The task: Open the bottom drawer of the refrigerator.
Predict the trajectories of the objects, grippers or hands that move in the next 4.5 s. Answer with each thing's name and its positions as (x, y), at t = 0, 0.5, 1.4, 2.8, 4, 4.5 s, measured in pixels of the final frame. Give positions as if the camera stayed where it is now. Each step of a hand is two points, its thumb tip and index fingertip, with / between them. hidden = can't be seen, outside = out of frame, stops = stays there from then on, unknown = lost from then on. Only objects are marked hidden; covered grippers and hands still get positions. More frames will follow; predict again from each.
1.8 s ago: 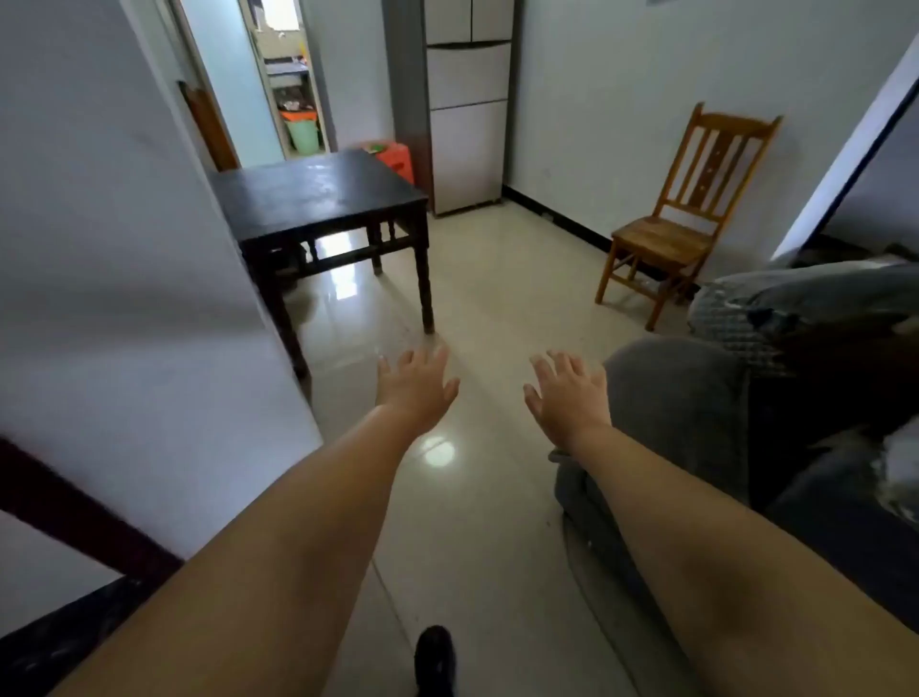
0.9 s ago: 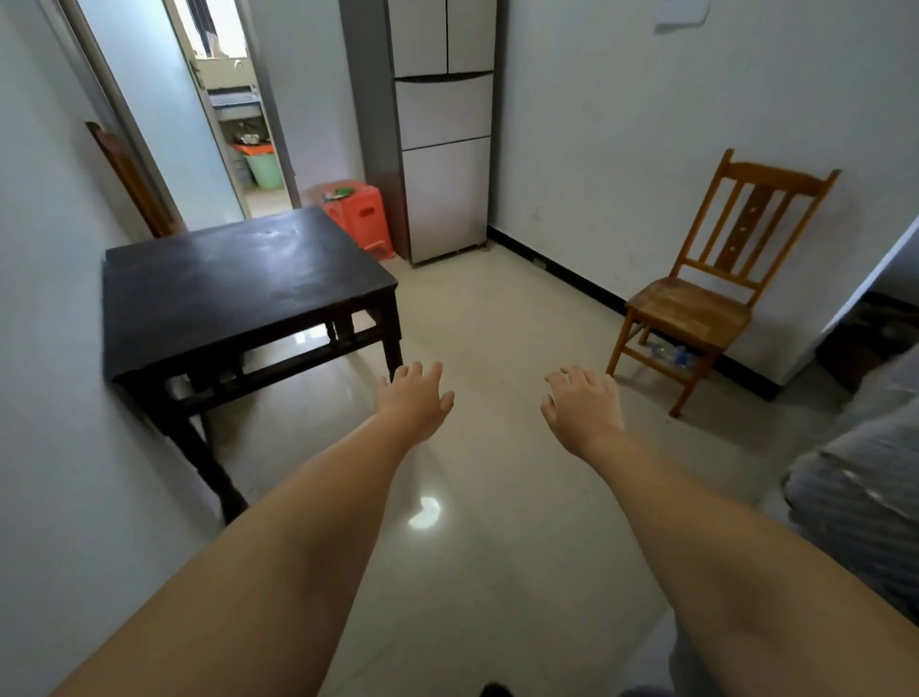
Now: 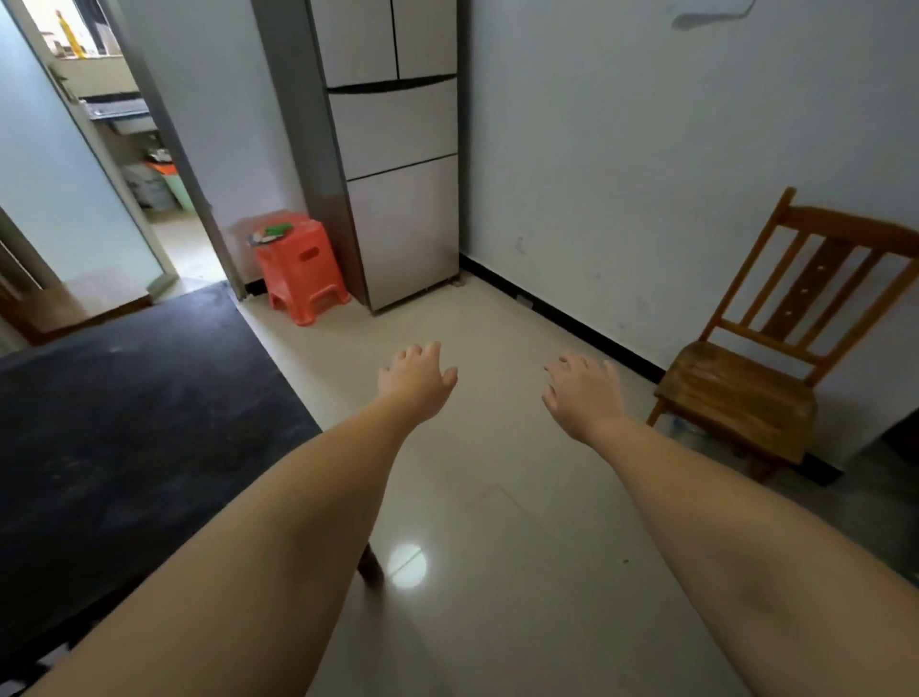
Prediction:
middle refrigerator door: (396, 128) (396, 128) (396, 128) (398, 118) (479, 131) (495, 120)
left hand: (453, 365)/(434, 341) (457, 248)/(443, 238) (421, 158)/(411, 151) (345, 101)/(336, 102) (465, 102)/(469, 87) (514, 102)/(521, 85)
right hand: (547, 383)/(549, 367) (528, 251)/(531, 246) (468, 156)/(471, 157) (381, 107)/(375, 93) (484, 96)/(484, 105) (530, 98)/(535, 86)

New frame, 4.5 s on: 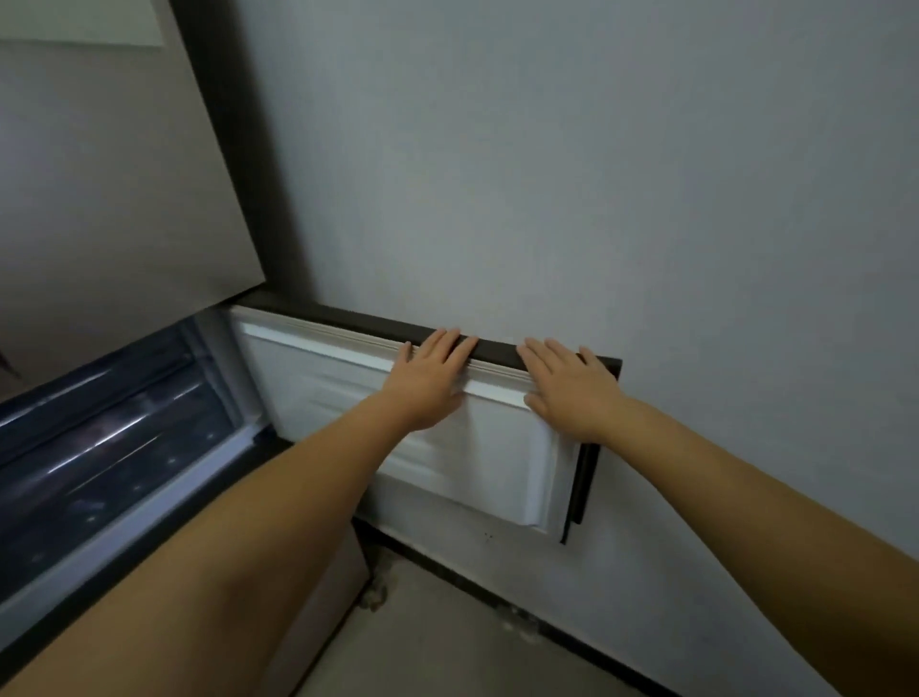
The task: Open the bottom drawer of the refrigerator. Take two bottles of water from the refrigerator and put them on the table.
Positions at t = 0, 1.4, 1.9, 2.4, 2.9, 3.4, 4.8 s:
middle refrigerator door: (409, 417) (403, 375) stops
clear plastic refrigerator drawer: (108, 474) (108, 474) (108, 474) (85, 475) (112, 497) (159, 542) (145, 567)
water bottle with red and white label: hidden hidden hidden hidden (35, 551) (35, 551) (119, 594)
water bottle with red and white label: hidden hidden hidden hidden (160, 482) (160, 482) (221, 540)
left hand: (465, 387)/(470, 331) (189, 538)/(175, 555) (11, 546)/(9, 534) outside (20, 575)/(2, 551) (70, 638)/(69, 617) (96, 575)/(93, 549)
right hand: (524, 390)/(521, 339) (280, 492)/(273, 478) (167, 435)/(167, 434) (154, 412)/(140, 410) (188, 445)/(177, 437) (239, 485)/(228, 484) (141, 496)/(199, 484)

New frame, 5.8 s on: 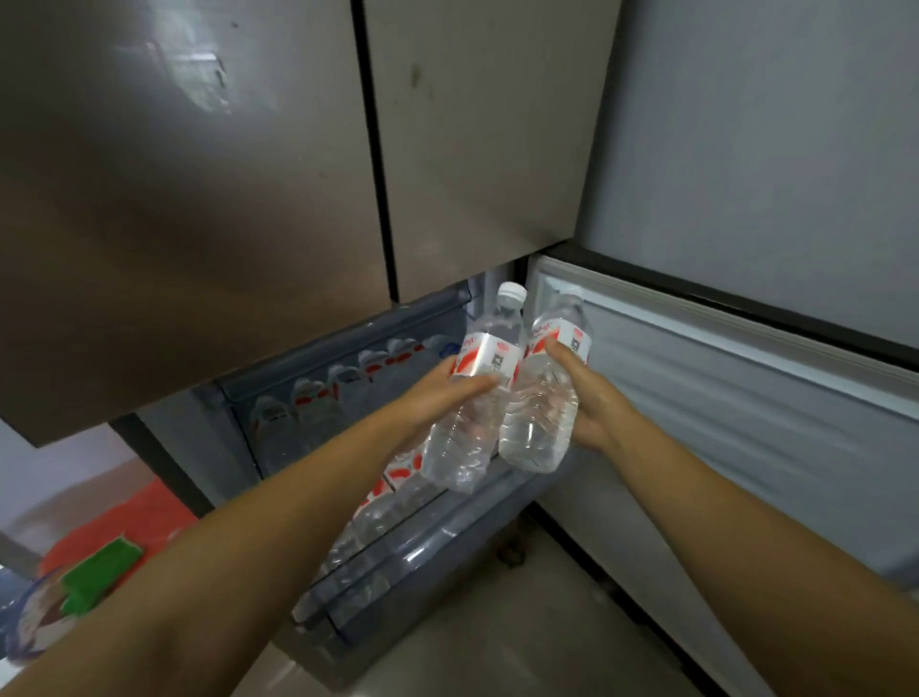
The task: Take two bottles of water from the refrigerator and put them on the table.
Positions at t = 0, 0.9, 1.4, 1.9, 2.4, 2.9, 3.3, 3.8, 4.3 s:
water bottle with red and white label: (474, 395) (706, 649) outside outside hidden hidden hidden hidden hidden
water bottle with red and white label: (546, 388) outside outside outside hidden hidden hidden hidden hidden
left hand: (497, 379)/(490, 366) (775, 682)/(735, 629) outside outside unknown
right hand: (530, 341)/(522, 361) outside outside outside unknown

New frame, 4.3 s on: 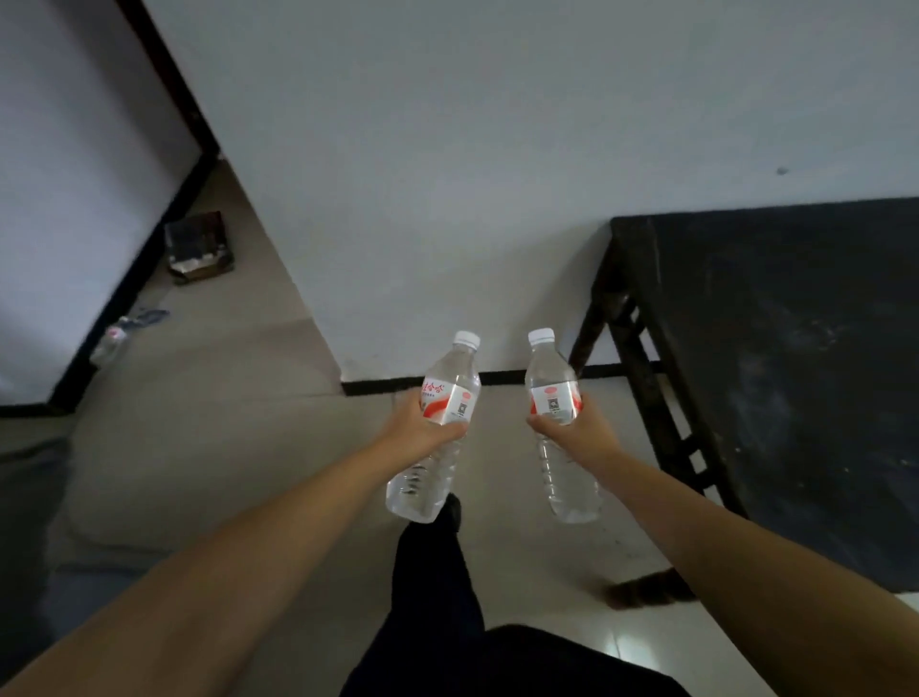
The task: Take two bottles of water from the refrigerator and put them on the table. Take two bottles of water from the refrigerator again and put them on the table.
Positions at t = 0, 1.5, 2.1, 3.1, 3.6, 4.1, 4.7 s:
water bottle with red and white label: (437, 428) (859, 183) outside outside outside hidden hidden
water bottle with red and white label: (560, 428) outside outside outside outside hidden hidden
left hand: (469, 425)/(441, 396) (866, 209)/(863, 194) outside (844, 214)/(848, 202) (647, 202)/(641, 201) (478, 215)/(472, 213) (336, 286)/(324, 293)
right hand: (524, 420)/(547, 406) (907, 226)/outside outside (885, 238)/(897, 249) (701, 214)/(707, 214) (526, 217)/(527, 223) (383, 258)/(379, 262)

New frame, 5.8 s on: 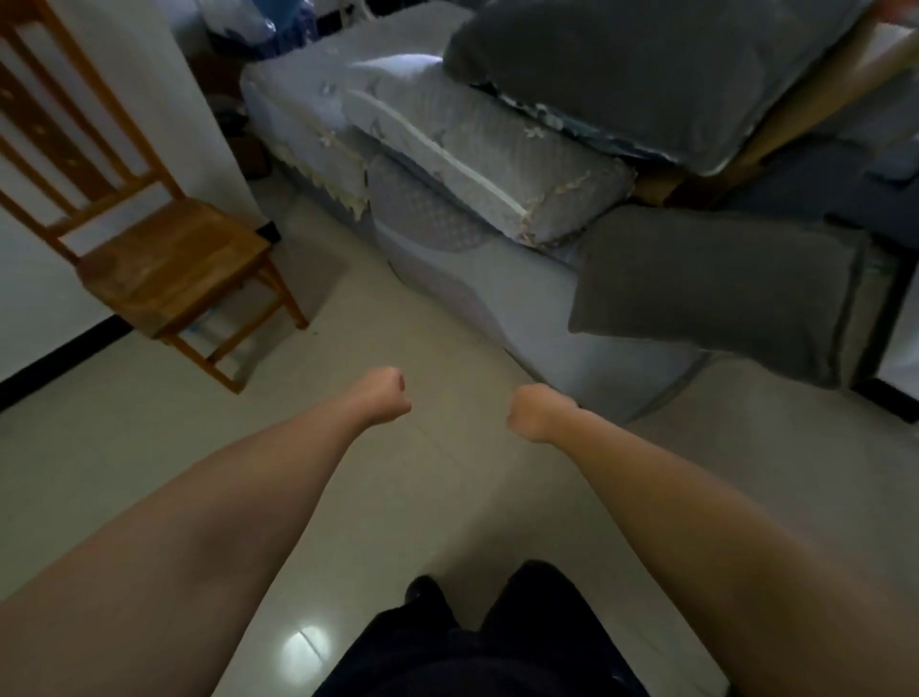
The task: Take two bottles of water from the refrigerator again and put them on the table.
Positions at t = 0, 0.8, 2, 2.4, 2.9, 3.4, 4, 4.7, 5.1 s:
left hand: (401, 400)/(393, 407) (245, 273)/(241, 277) outside outside outside outside unknown
right hand: (515, 413)/(522, 420) (333, 220)/(339, 228) outside outside outside outside unknown

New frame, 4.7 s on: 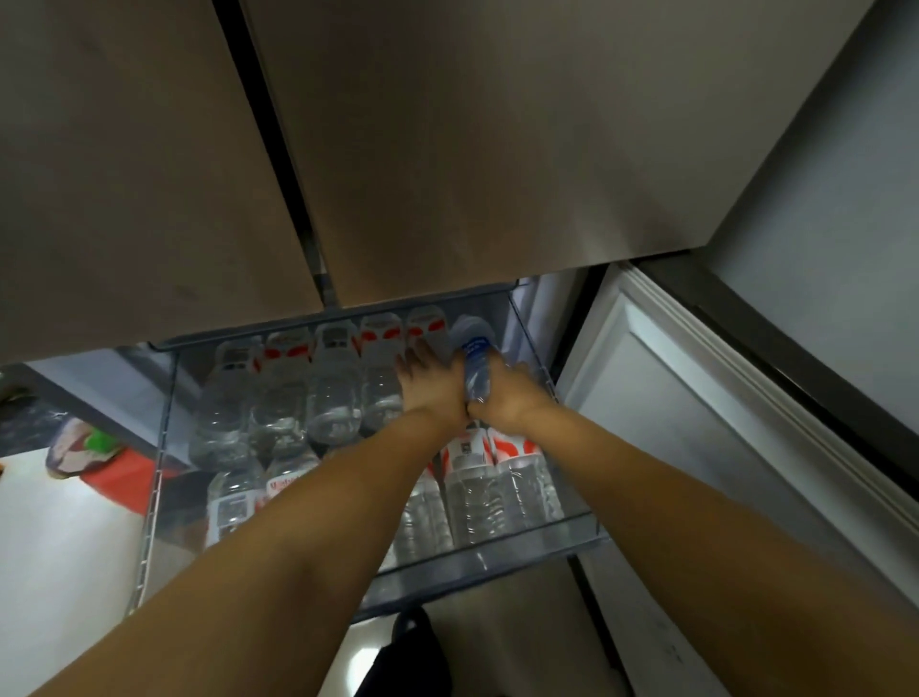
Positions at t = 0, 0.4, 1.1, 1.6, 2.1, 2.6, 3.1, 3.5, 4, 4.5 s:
water bottle with red and white label: (429, 352) (437, 403) (436, 420) (442, 407) (458, 445) (521, 558) outside outside outside hidden
water bottle with blue label: (478, 366) (489, 394) (497, 424) (510, 412) (568, 470) (649, 625) outside outside hidden hidden
left hand: (471, 407)/(456, 341) (483, 456)/(441, 372) (486, 410)/(426, 413) (466, 384)/(473, 411) (476, 434)/(519, 473) (565, 623)/(554, 596) outside outside outside unknown
right hand: (470, 406)/(488, 345) (473, 463)/(521, 387) (479, 399)/(499, 404) (497, 361)/(482, 395) (565, 440)/(530, 447) (613, 629)/(651, 593) outside outside unknown

